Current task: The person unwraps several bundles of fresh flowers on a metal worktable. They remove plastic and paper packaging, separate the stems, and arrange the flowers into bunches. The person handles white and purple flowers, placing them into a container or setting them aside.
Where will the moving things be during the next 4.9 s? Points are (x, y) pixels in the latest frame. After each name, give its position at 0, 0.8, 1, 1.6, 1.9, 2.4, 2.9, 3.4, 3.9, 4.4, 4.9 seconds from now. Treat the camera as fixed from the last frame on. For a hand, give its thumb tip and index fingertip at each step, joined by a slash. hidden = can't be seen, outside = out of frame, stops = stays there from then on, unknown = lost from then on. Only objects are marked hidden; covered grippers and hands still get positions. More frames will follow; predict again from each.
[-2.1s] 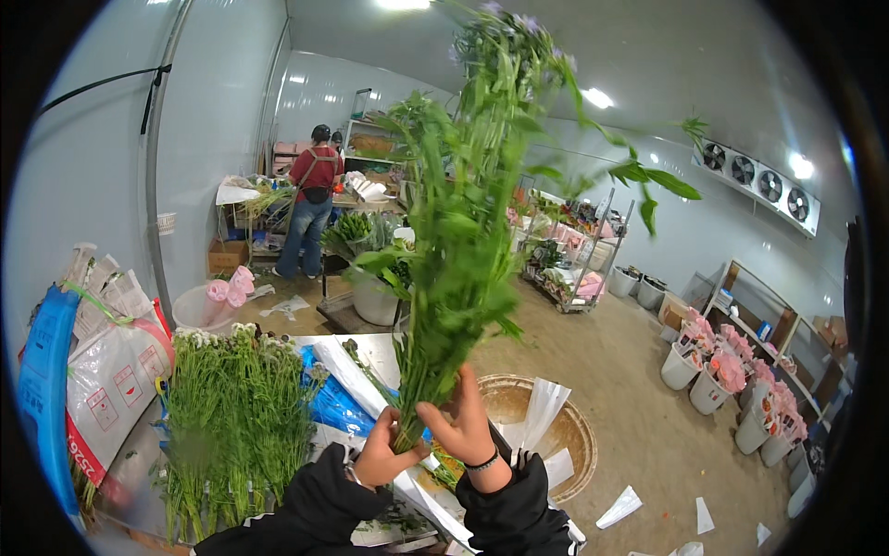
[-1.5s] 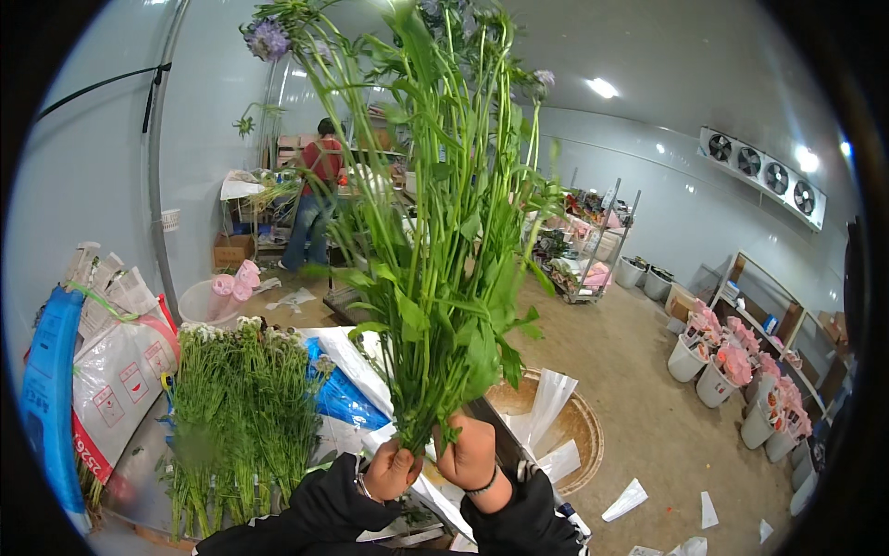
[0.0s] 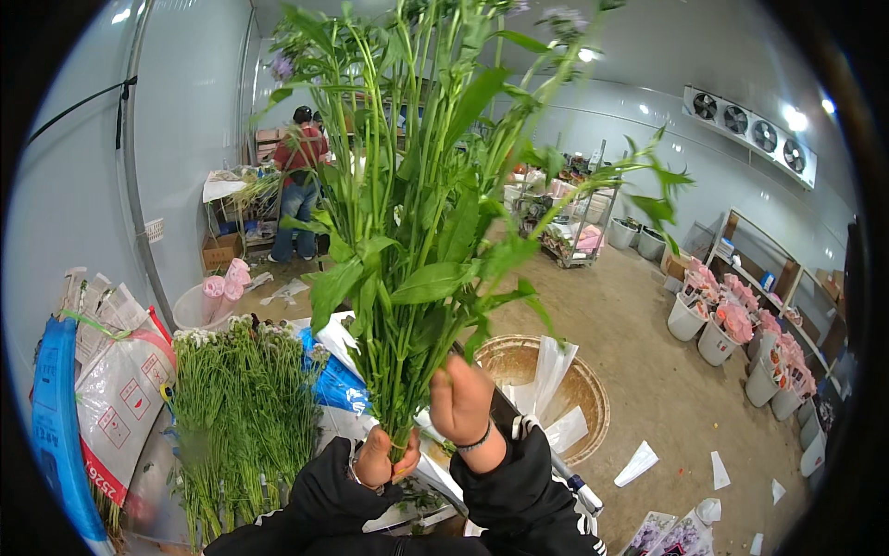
leafy bunch of pale purple flowers: (417, 208) (404, 203) (413, 198) (399, 258) (326, 298) (233, 417) stops
bunch of dark burgundy flowers: (411, 400) (411, 400) (411, 400) (411, 400) (411, 400) (411, 400) (411, 400) (411, 400) (411, 400) (412, 402) (384, 403)
white plastic flower sleeve: (433, 475) (433, 475) (433, 475) (433, 475) (433, 475) (433, 475) (414, 453) (371, 449) (560, 352) (527, 407) (527, 407)
white plastic flower sleeve: (342, 347) (342, 347) (342, 347) (342, 347) (342, 347) (342, 347) (342, 347) (342, 347) (342, 347) (342, 347) (368, 346)
left hand: (370, 432)/(418, 445) (382, 426)/(400, 435) (419, 420)/(420, 418) (395, 444)/(392, 409) (330, 436)/(315, 402) (248, 515)/(223, 496) (358, 494)/(346, 473) (414, 502)/(409, 482) (346, 489)/(340, 478) (372, 449)/(366, 442) (388, 392)/(397, 397)
right hand: (428, 373)/(441, 384) (462, 418)/(464, 411) (439, 414)/(476, 357) (410, 367)/(402, 373) (395, 442)/(404, 449) (521, 453)/(531, 426) (433, 512)/(458, 477) (414, 494)/(402, 471) (559, 375)/(591, 356) (470, 493)/(480, 482) (440, 523)/(453, 510)

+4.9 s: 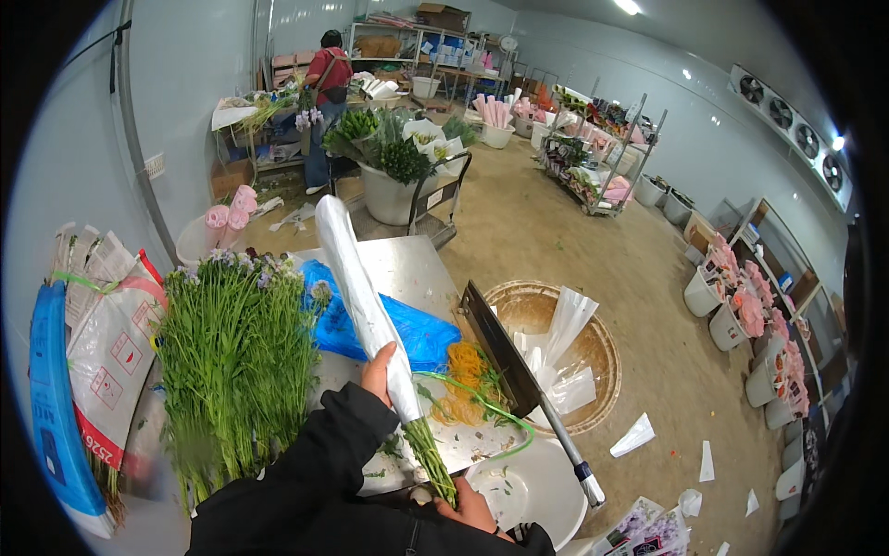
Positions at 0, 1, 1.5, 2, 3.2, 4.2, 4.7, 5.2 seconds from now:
bunch of dark burgundy flowers: (386, 354) (396, 366) (404, 358) (410, 347) (440, 156) (405, 126) (419, 130) (467, 137)
white plastic flower sleeve: (365, 306) (393, 379) (448, 416) (627, 499) hidden hidden hidden hidden
left hand: (391, 346)/(400, 350) (434, 442)/(447, 443) (378, 367)/(419, 374) (398, 316)/(393, 309) (432, 441)/(429, 419) (417, 441)/(405, 429) (406, 427)/(386, 406) (393, 423)/(387, 392)
right hand: (435, 501)/(450, 485) (433, 475)/(463, 440) (542, 520)/(551, 502) (729, 516)/(743, 512) (414, 374)/(405, 330) (393, 377)/(420, 363) (373, 334)/(431, 305) (412, 381)/(415, 383)

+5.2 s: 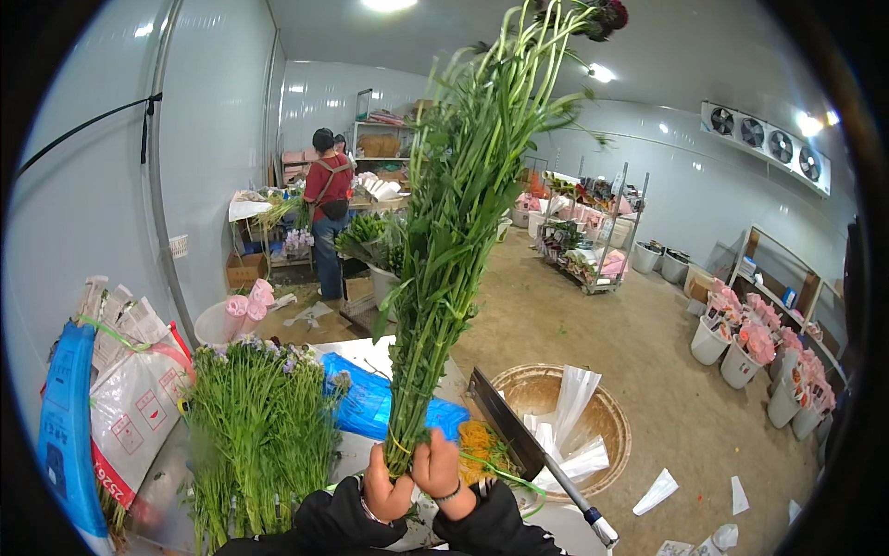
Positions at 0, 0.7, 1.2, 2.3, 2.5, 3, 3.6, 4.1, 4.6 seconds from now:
bunch of dark burgundy flowers: (456, 243) (440, 241) (469, 260) (428, 253) (433, 253) (467, 264) (460, 282) (421, 272) (441, 260)
left hand: (408, 474)/(403, 449) (417, 464)/(414, 451) (428, 489)/(427, 471) (419, 467)/(388, 426) (414, 473)/(385, 432) (435, 482)/(439, 486) (436, 495)/(423, 483) (424, 482)/(413, 474) (428, 488)/(420, 485)
right hand: (423, 438)/(426, 439) (465, 432)/(468, 426) (445, 398)/(466, 357) (482, 453)/(490, 436) (509, 417)/(521, 386) (433, 475)/(442, 472) (446, 417)/(456, 409) (513, 431)/(526, 395) (452, 421)/(457, 424)

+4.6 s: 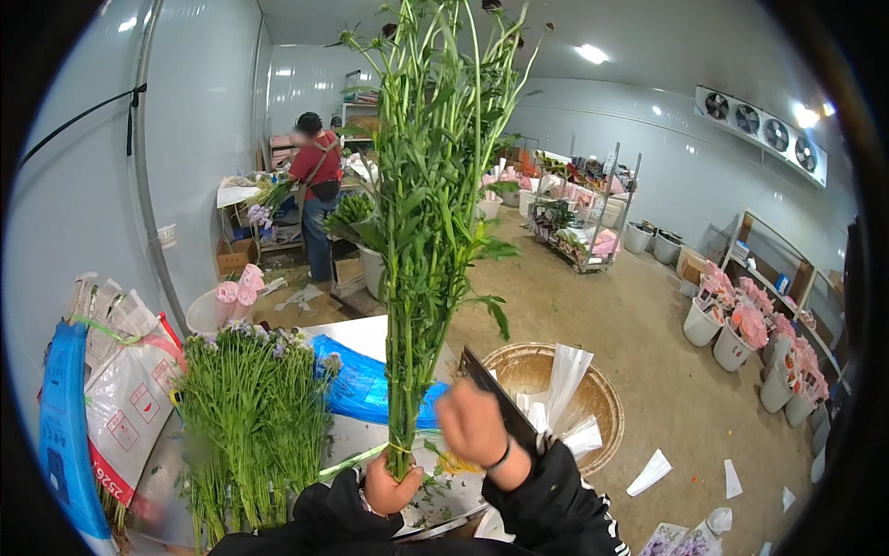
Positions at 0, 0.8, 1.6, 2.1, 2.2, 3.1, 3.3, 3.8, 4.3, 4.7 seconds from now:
bunch of dark burgundy flowers: (428, 236) (482, 239) (539, 254) (522, 264) (510, 266) (505, 261) (490, 256) (505, 261) (495, 265) (323, 320)
left hand: (419, 470)/(411, 467) (434, 474)/(418, 460) (440, 468)/(427, 448) (436, 475)/(421, 455) (439, 475)/(424, 455) (437, 474)/(438, 461) (431, 469)/(430, 455) (441, 477)/(427, 456) (442, 486)/(425, 464) (337, 500)/(317, 487)
right hand: (441, 402)/(446, 405) (454, 334)/(483, 333) (473, 413)/(499, 376) (485, 420)/(486, 397) (485, 422)/(476, 402) (460, 488)/(447, 480) (532, 436)/(532, 409) (474, 433)/(485, 392) (450, 458)/(453, 455) (510, 438)/(513, 418)

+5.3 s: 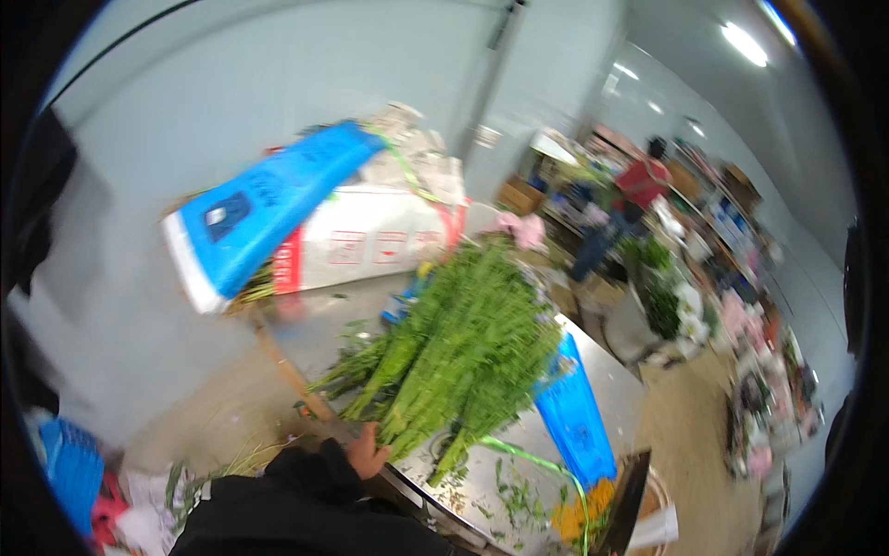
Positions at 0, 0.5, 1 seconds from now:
leafy bunch of pale purple flowers: (456, 341) (456, 341) (473, 359)
bunch of dark burgundy flowers: (438, 334) (431, 316) (451, 324)
pile of white flowers with green stems: (458, 354) (458, 354) (480, 367)
left hand: (389, 448)/(374, 425) (355, 396)/(336, 373) (397, 378)/(394, 355)
right hand: outside/(614, 553) (508, 496)/(525, 484) (465, 435)/(458, 448)

